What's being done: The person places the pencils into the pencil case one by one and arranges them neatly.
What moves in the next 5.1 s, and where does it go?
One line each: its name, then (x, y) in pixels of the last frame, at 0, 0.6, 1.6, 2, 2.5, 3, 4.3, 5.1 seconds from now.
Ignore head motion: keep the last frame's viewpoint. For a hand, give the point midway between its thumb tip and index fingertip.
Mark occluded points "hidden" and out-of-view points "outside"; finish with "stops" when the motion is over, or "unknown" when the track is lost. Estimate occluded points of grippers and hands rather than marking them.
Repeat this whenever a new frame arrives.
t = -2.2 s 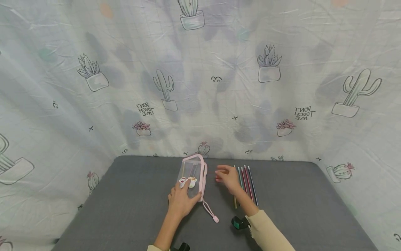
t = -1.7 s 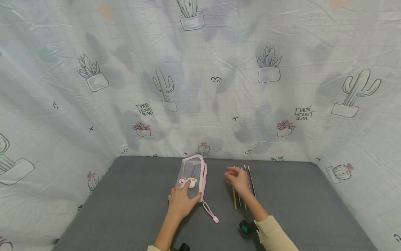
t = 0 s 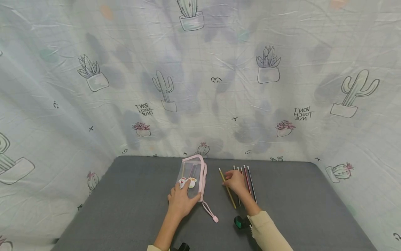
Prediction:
yellow pencil: (227, 188) (226, 188) (225, 187) (224, 186) (220, 184) (216, 182) (206, 176) (201, 177)
right hand: (224, 181) (223, 184) (222, 181) (222, 180) (219, 177) (214, 175) (206, 169) (201, 171)

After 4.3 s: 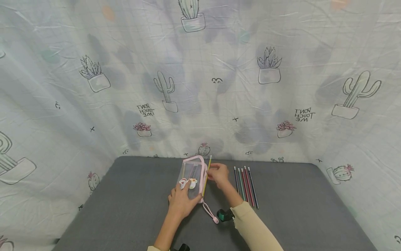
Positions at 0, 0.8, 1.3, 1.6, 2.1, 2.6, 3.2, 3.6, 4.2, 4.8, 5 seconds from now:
yellow pencil: (207, 177) (202, 178) (193, 178) stops
right hand: (207, 170) (202, 172) (200, 173) (201, 174) (205, 174) (216, 173) (227, 173) (232, 175) (233, 176) (230, 179) (229, 181)

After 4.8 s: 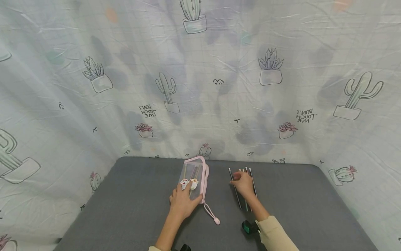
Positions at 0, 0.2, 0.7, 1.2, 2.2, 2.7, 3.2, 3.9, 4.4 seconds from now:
dark blue pencil: (235, 189) (234, 189) (233, 189) (231, 188) (226, 187) (219, 185) (215, 184) (209, 182) (207, 179)
right hand: (231, 180) (231, 182) (230, 184) (229, 183) (223, 180) (216, 179) (212, 177) (207, 175) (206, 173)

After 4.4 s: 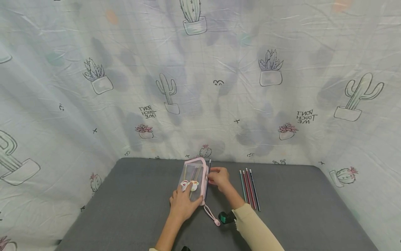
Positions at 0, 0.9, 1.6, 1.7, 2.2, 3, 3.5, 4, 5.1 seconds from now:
teal pencil: (244, 190) (244, 190) (244, 190) (244, 190) (244, 190) (244, 190) (244, 190) (242, 195) (237, 195)
right hand: (207, 174) (203, 176) (204, 176) (205, 176) (212, 176) (229, 175) (237, 176) (238, 180) (234, 187)

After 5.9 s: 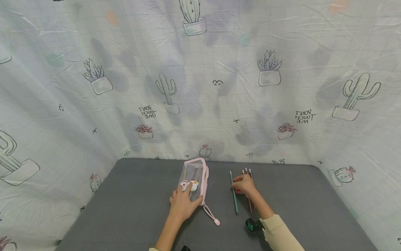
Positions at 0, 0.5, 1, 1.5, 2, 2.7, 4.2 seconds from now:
teal pencil: (234, 192) (232, 191) (229, 190) (224, 188) (218, 187) (211, 183) (204, 181)
right hand: (232, 185) (231, 184) (227, 182) (223, 179) (217, 177) (210, 175) (203, 176)

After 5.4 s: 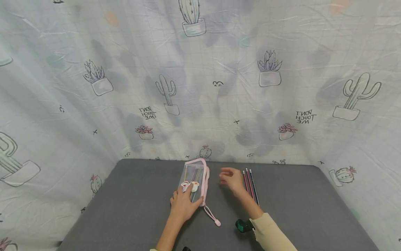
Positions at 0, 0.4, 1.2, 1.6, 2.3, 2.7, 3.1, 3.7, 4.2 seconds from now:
red pencil: (246, 185) (246, 185) (246, 185) (248, 194) (243, 193) (241, 193) (240, 193) stops
right hand: (220, 174) (229, 173) (242, 175) (241, 177) (238, 182) (236, 184) stops

